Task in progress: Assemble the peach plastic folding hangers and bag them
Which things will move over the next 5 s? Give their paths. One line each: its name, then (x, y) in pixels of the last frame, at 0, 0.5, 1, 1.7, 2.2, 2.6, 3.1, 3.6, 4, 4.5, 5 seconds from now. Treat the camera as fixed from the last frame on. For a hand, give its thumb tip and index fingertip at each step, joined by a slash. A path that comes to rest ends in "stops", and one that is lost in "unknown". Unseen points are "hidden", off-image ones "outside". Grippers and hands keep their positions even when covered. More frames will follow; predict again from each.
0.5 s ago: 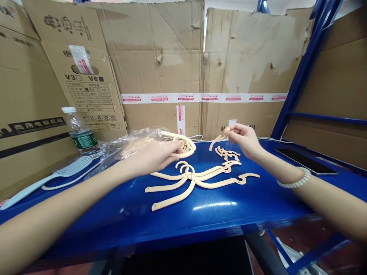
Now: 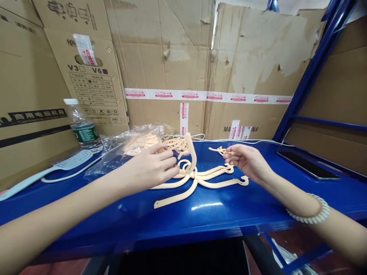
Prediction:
peach plastic folding hanger: (193, 159) (188, 158) (185, 162) (191, 167) (191, 167) (192, 169) (188, 162) (194, 173) (195, 175) (195, 175) (190, 170)
peach plastic folding hanger: (196, 180) (196, 180) (196, 180) (196, 180) (196, 180) (196, 180) (196, 180) (196, 180) (196, 180) (195, 193) (189, 181)
small peach hanger end piece: (220, 151) (230, 137) (238, 147) (230, 158) (230, 158) (231, 154) (237, 148) (254, 160) (234, 165) stops
left hand: (173, 165)/(170, 172) (168, 164)/(175, 160) (169, 169)/(173, 168) (172, 174)/(178, 173) (172, 174)/(178, 173) (173, 175)/(179, 173) (175, 175)/(179, 172) (175, 191)/(171, 195) (176, 203)/(178, 207) (209, 267)/(199, 215) (203, 232)/(192, 196)
right hand: (230, 149)/(227, 152) (228, 153)/(229, 148) (229, 157)/(230, 155) (228, 166)/(230, 167) (228, 166)/(231, 168) (224, 167)/(229, 167) (225, 161)/(230, 161) (251, 156)/(249, 159) (248, 181)/(251, 182) (227, 235)/(219, 190) (210, 216)/(208, 178)

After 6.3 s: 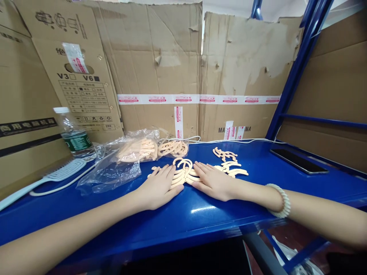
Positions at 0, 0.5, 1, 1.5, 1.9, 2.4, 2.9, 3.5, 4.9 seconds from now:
peach plastic folding hanger: (186, 166) (194, 165) stops
peach plastic folding hanger: (185, 170) (194, 167) stops
peach plastic folding hanger: (186, 174) (195, 170) stops
peach plastic folding hanger: (186, 179) (196, 173) (196, 173) (196, 175) (196, 175) (196, 175) (196, 175) (196, 175) hidden
small peach hanger end piece: hidden hidden hidden (230, 153) (230, 153) (230, 153) (229, 151) (227, 152) (175, 182)
small peach hanger end piece: (223, 154) (218, 150) (215, 147) (210, 150) stops
left hand: (183, 185)/(177, 168) (194, 177)/(185, 164) (189, 186)/(182, 167) (171, 171)/(172, 155) (168, 163)/(169, 154) (166, 160)/(167, 155) (167, 160)/(168, 156) (167, 160)/(168, 156) (181, 184)/(178, 185)
right hand: (191, 183)/(191, 165) (207, 153)/(208, 146) (214, 151)/(215, 152) (213, 143)/(209, 143) (222, 145)/(218, 145) (230, 156)/(226, 152) (229, 155)/(228, 153) (229, 153)/(228, 152) (183, 180)/(181, 183)

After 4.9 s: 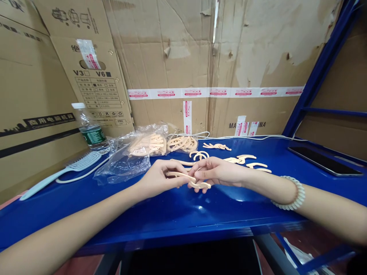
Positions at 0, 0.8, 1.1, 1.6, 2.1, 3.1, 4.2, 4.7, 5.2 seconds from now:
peach plastic folding hanger: hidden (203, 174) (202, 174) (205, 171) (215, 163) (219, 166) (220, 161) (223, 152) (210, 178)
small peach hanger end piece: (185, 177) (166, 153) (160, 153) (163, 153) (154, 163) (153, 168) (148, 172) (155, 162) (146, 188)
left hand: (190, 180)/(188, 180) (183, 159)/(177, 163) (181, 159)/(175, 165) (180, 164)/(177, 164) (177, 174)/(172, 175) (172, 180)/(164, 179) (175, 182)/(165, 179) (187, 215)/(187, 220) (188, 220)/(193, 213)
right hand: (193, 176)/(190, 178) (200, 174)/(198, 167) (203, 181)/(193, 166) (212, 172)/(216, 172) (216, 173)/(221, 170) (221, 171)/(219, 176) (218, 166)/(217, 168) (217, 154)/(221, 158) (209, 180)/(212, 180)

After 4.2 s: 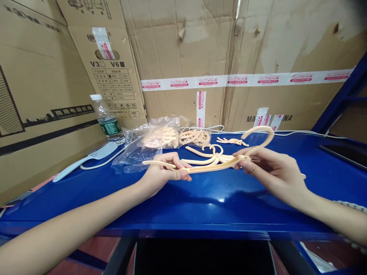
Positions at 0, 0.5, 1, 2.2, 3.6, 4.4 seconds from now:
peach plastic folding hanger: (241, 157) (246, 146) (227, 174) (226, 169) stops
small peach hanger end piece: (162, 163) (170, 154) (159, 179) (164, 182) (165, 180) (173, 181)
left hand: (191, 175)/(179, 172) (204, 211)/(203, 215) (204, 215)/(209, 209) (169, 171)/(166, 173) (158, 183)/(151, 183) (168, 173)/(162, 173)
right hand: (240, 161)/(238, 164) (238, 148)/(241, 153) (225, 176)/(228, 176) (256, 140)/(257, 142) (287, 181)/(286, 175) (270, 158)/(271, 156)

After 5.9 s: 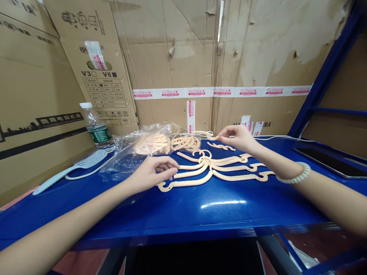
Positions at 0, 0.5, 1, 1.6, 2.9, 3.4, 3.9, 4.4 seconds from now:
peach plastic folding hanger: (208, 166) (208, 166) (208, 164) (219, 136) (221, 155) (218, 156) (218, 157) (216, 150)
small peach hanger end piece: (209, 136) (173, 162) (149, 151) (151, 152) (157, 157) (156, 157) (155, 156) (148, 153)
left hand: (179, 171)/(179, 170) (185, 168)/(180, 174) (171, 152)/(166, 163) (173, 158)/(169, 158) (177, 171)/(168, 170) (175, 169)/(166, 168) (174, 170)/(163, 168) (174, 164)/(165, 163)
right hand: (218, 140)/(218, 140) (196, 165)/(196, 165) (220, 168)/(220, 169) (222, 147)/(224, 146) (224, 159)/(221, 160) (222, 159)/(218, 160) (222, 160)/(215, 161) (218, 162)/(218, 162)

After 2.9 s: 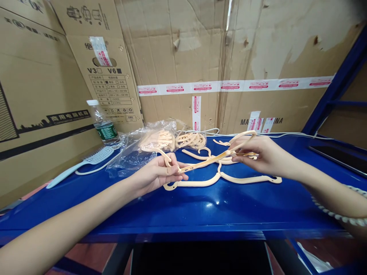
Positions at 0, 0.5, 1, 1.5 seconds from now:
peach plastic folding hanger: (228, 153) (225, 154) (225, 155) (223, 147)
small peach hanger end piece: (162, 154) (161, 154) (160, 153) (153, 150)
left hand: (183, 169)/(174, 168) (180, 167)/(171, 165) (179, 168)/(168, 166) (179, 161)/(170, 161)

